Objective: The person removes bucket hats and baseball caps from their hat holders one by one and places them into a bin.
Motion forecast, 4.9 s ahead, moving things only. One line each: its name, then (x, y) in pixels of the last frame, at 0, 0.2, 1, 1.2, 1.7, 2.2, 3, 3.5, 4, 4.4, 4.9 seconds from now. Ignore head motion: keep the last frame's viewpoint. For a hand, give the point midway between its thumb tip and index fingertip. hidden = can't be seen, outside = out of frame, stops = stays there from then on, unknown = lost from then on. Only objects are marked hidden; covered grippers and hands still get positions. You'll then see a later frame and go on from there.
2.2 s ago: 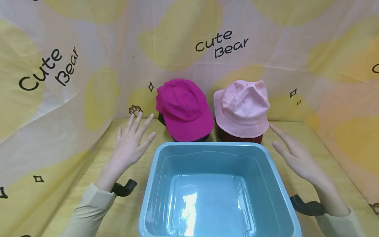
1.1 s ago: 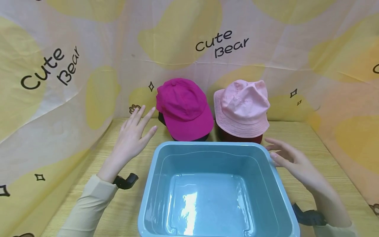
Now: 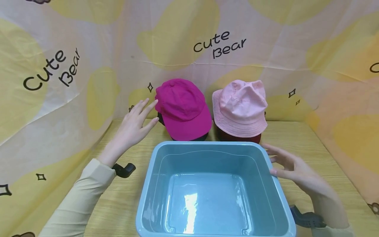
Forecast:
left hand: (155, 110) (157, 108) (162, 98) (164, 95) (169, 90) (173, 87) (173, 84) (173, 84) (173, 80) (175, 77) (178, 75)

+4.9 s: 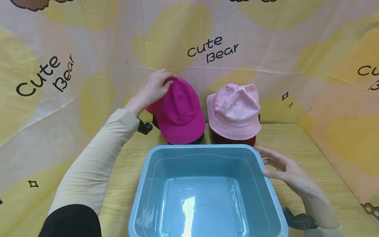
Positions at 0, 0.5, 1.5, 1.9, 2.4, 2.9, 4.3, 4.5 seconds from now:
magenta baseball cap: (179, 111) (179, 110) (187, 106) (189, 106) (191, 108) (192, 114) (210, 164) (211, 170)
left hand: (172, 79) (177, 79) (183, 72) (186, 70) (192, 73) (195, 70) (219, 130) (223, 139)

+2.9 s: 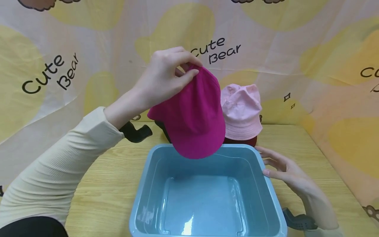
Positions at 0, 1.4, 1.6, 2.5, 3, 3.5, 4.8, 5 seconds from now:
magenta baseball cap: (193, 113) (211, 163) (212, 169) (219, 191) (214, 197) (209, 195) (198, 197) (198, 195)
left hand: (197, 70) (220, 130) (224, 139) (229, 168) (215, 174) (199, 172) (176, 176) (178, 174)

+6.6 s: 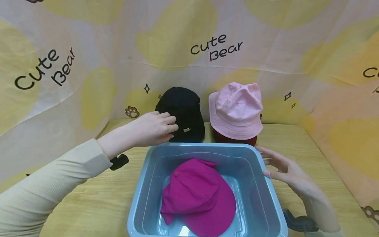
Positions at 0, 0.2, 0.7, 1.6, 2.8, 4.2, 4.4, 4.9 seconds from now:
left hand: (169, 133) (169, 130) (173, 118) (178, 109) (177, 106) (177, 94) (177, 91) (177, 84)

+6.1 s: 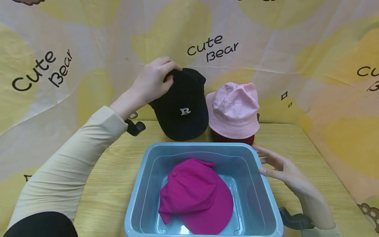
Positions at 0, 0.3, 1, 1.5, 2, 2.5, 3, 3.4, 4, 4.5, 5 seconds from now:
black baseball cap with white logo: (181, 105) (180, 104) (182, 104) (190, 113) (197, 130) (204, 154) (211, 178) (216, 188) (212, 193) (218, 196) (208, 200)
left hand: (173, 72) (172, 68) (174, 65) (181, 70) (191, 87) (203, 110) (208, 135) (219, 151) (216, 163) (224, 172) (211, 176)

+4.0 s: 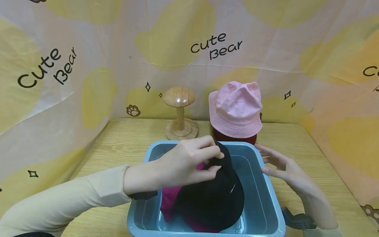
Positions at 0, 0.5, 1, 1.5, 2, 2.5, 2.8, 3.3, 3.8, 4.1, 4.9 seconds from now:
black baseball cap with white logo: (212, 192) (217, 195) (208, 199) (206, 198) (205, 196) (204, 194) stops
left hand: (217, 163) (225, 172) (211, 175) (201, 176) (190, 176) (184, 176) (182, 177) (180, 177) (182, 173) (183, 170) (190, 150)

